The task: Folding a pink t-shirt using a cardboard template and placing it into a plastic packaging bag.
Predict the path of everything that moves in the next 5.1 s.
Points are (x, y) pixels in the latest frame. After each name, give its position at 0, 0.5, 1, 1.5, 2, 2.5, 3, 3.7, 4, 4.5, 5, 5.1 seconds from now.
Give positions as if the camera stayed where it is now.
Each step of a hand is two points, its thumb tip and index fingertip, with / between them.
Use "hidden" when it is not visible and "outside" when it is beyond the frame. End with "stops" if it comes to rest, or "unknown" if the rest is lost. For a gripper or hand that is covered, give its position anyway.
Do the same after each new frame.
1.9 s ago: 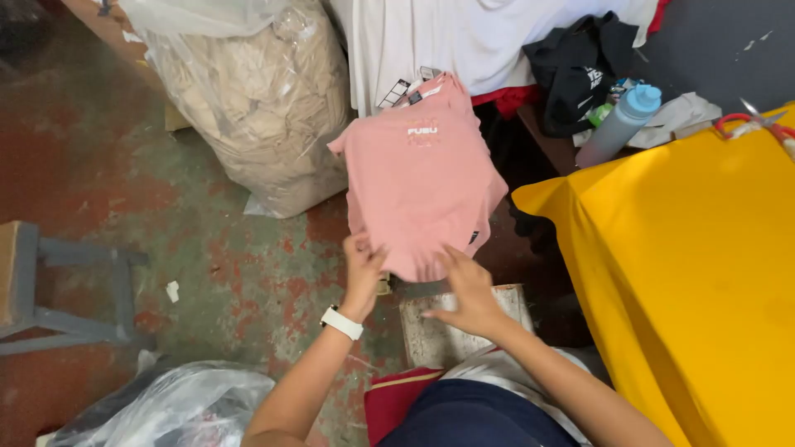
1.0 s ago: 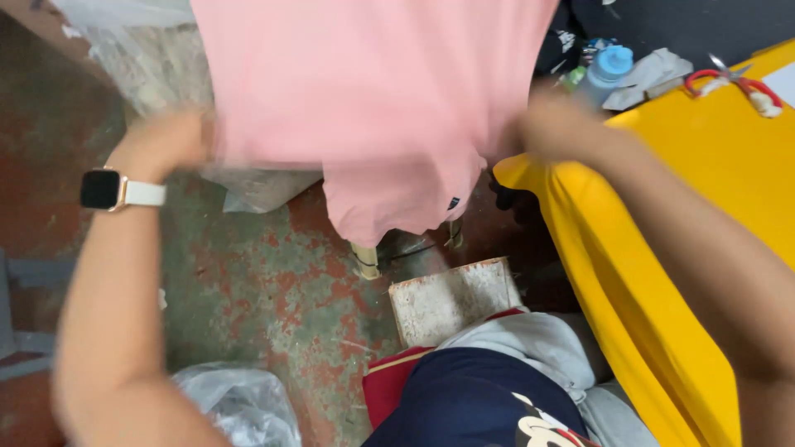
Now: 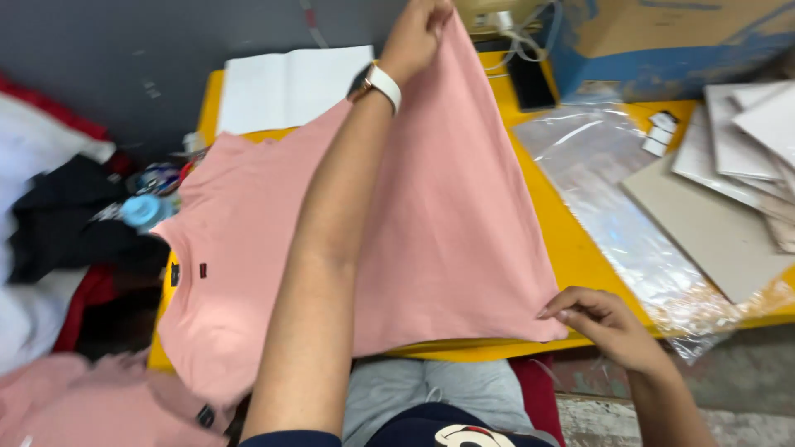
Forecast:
pink t-shirt: (379, 236) (402, 237) (400, 224) (419, 235) (382, 239) (381, 239) (381, 241) (377, 240) (382, 238) (380, 239) (396, 234) (385, 236)
left hand: (444, 8)/(443, 19) (506, 131)/(519, 103) (224, 389)/(203, 390) (271, 380)/(257, 376) (258, 377)/(234, 362) (258, 363)/(241, 370) (260, 367)/(245, 373) (262, 362)/(248, 368) (262, 363)/(250, 369) (262, 364)/(249, 370) (201, 359)/(200, 355) (220, 338)/(222, 321)
right hand: (559, 313)/(543, 319) (581, 289)/(566, 285) (570, 293)/(565, 284) (533, 257)/(555, 272) (233, 296)/(227, 298) (220, 279)/(219, 284) (215, 304)/(221, 304) (217, 300)/(220, 301) (223, 300)/(226, 299) (254, 339)/(253, 330) (238, 218)/(231, 213) (238, 220)/(222, 206)

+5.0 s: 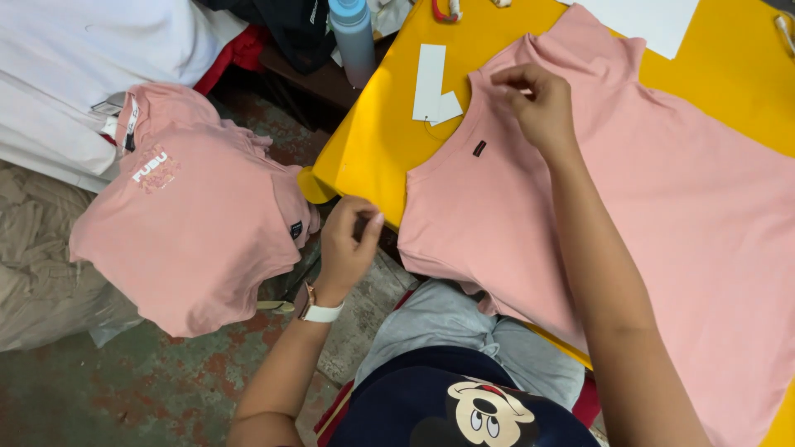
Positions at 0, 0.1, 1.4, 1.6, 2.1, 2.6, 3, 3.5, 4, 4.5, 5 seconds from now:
pink t-shirt: (615, 223) (616, 223) (584, 205) (576, 204) (588, 204) (602, 215) (605, 221) (615, 222) (620, 225) (635, 225) (625, 217)
left hand: (382, 217)/(378, 211) (415, 214)/(423, 197) (488, 61)/(486, 46) (487, 51)/(482, 37) (508, 77)/(515, 46) (537, 92)/(543, 49) (475, 80)/(491, 54) (463, 194)/(476, 161) (420, 239)/(432, 197) (487, 271)/(492, 224) (572, 316)/(581, 287)
right hand: (492, 95)/(489, 85) (483, 96)/(480, 69) (526, 22)/(538, 27) (518, 18)/(552, 2) (600, 3)/(616, 12) (614, 87)/(626, 55) (581, 187)/(599, 139) (743, 344)/(772, 320) (709, 347)/(743, 324) outside outside

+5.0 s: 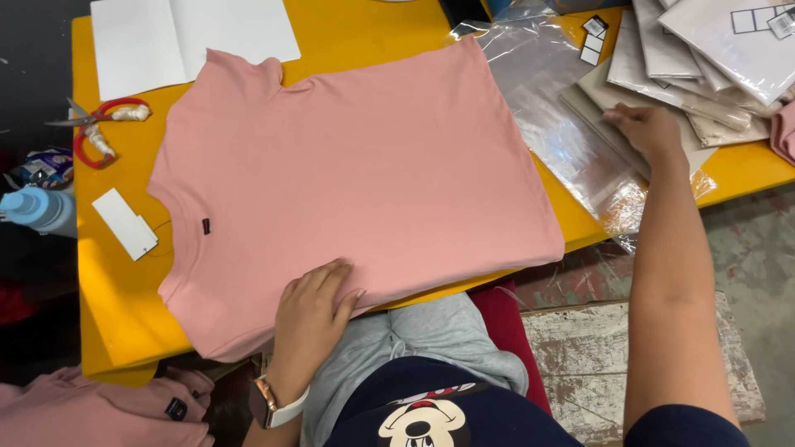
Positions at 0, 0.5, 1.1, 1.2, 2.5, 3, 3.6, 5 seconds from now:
pink t-shirt: (354, 186) (354, 186) (354, 186) (354, 186) (363, 186) (351, 190) (362, 173) (362, 171)
gray cardboard template: (636, 124) (385, 233) (219, 241) (218, 240) (163, 254) (165, 250) (184, 209) (110, 200)
left hand: (359, 293)/(352, 266) (349, 272)/(325, 235) (188, 295)/(173, 285) (187, 293)/(172, 283) (307, 367)/(310, 349) (282, 359)/(287, 357) (209, 190)/(185, 215) (211, 187)/(211, 201)
right hand: (619, 114)/(617, 110) (412, 246)/(406, 196) (264, 185)/(247, 157) (263, 184)/(245, 157) (246, 284)/(210, 256) (252, 282)/(213, 257) (278, 254)/(239, 229) (509, 146)/(523, 129)

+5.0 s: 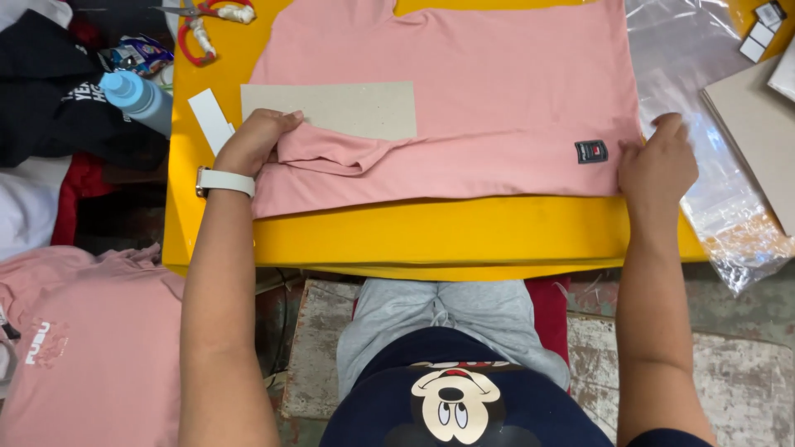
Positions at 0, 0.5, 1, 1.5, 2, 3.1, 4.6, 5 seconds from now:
pink t-shirt: (447, 130) (455, 120) (446, 111) (452, 139) (456, 152) (451, 147) (457, 141) (459, 134)
left hand: (302, 114)/(300, 128) (299, 104)/(312, 123) (301, 117)/(308, 98) (306, 117)/(311, 107) (262, 108)/(238, 107) (366, 140)/(329, 91) (304, 129)/(307, 105) (306, 133)/(299, 105)
right hand: (627, 138)/(652, 123) (382, 87)/(383, 63) outside (332, 210)/(344, 199) (320, 234)/(331, 215) (684, 147)/(665, 130) (381, 115)/(374, 98) (385, 99)/(386, 79)

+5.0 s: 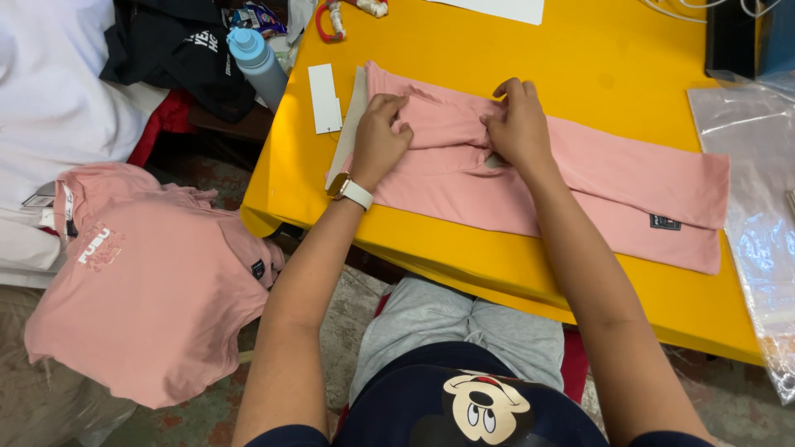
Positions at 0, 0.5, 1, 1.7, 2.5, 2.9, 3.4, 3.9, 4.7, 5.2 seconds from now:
left hand: (405, 126)/(407, 100) (382, 116)/(381, 108) (347, 41)/(349, 45) (334, 48)/(350, 46) (361, 70)/(378, 57) (364, 71)/(367, 72) (368, 66)/(371, 66) (359, 72)/(366, 74) (368, 77)/(367, 80) (407, 108)/(393, 90)
right hand: (487, 116)/(494, 99) (395, 131)/(398, 117) (390, 138)/(399, 125) (389, 138)/(399, 126) (384, 141)/(398, 126) (406, 124)/(397, 117) (413, 113)/(405, 108) (414, 111)/(406, 109) (389, 143)/(385, 141) (402, 146)/(399, 147)

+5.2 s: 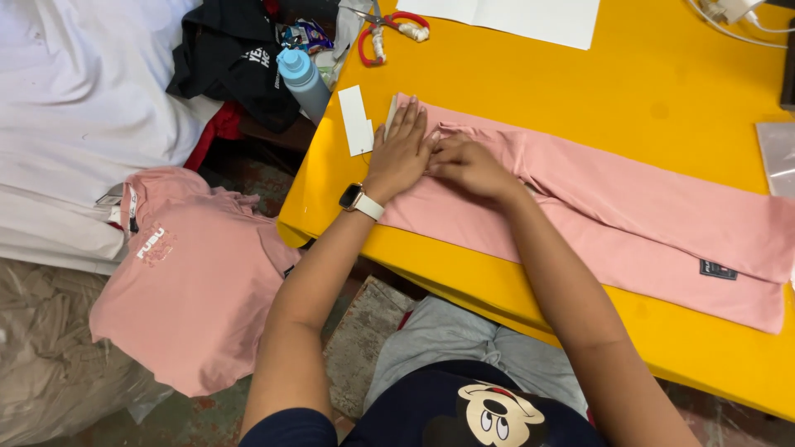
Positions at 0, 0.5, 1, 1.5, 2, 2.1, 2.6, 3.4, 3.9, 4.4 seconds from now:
pink t-shirt: (574, 211) (564, 204) (563, 204) (503, 187) (425, 158) (429, 157) (599, 216) (585, 204) (591, 206) (591, 208)
left hand: (437, 131)/(425, 111) (439, 145)/(424, 112) (488, 177)/(475, 131) (465, 192)/(456, 154) (438, 179)/(438, 151) (444, 181)/(447, 155) (517, 168)/(534, 159) (542, 125)/(534, 120) (525, 145)/(522, 135) (546, 129)/(527, 143)
right hand: (430, 169)/(427, 169) (702, 178)/(700, 151) (755, 252)/(782, 254) (568, 109)/(573, 96) (524, 140)/(524, 120) (533, 137)/(534, 122) (686, 298)/(688, 301) (673, 143)/(674, 149) (673, 164)/(673, 155) (667, 153)/(674, 152)

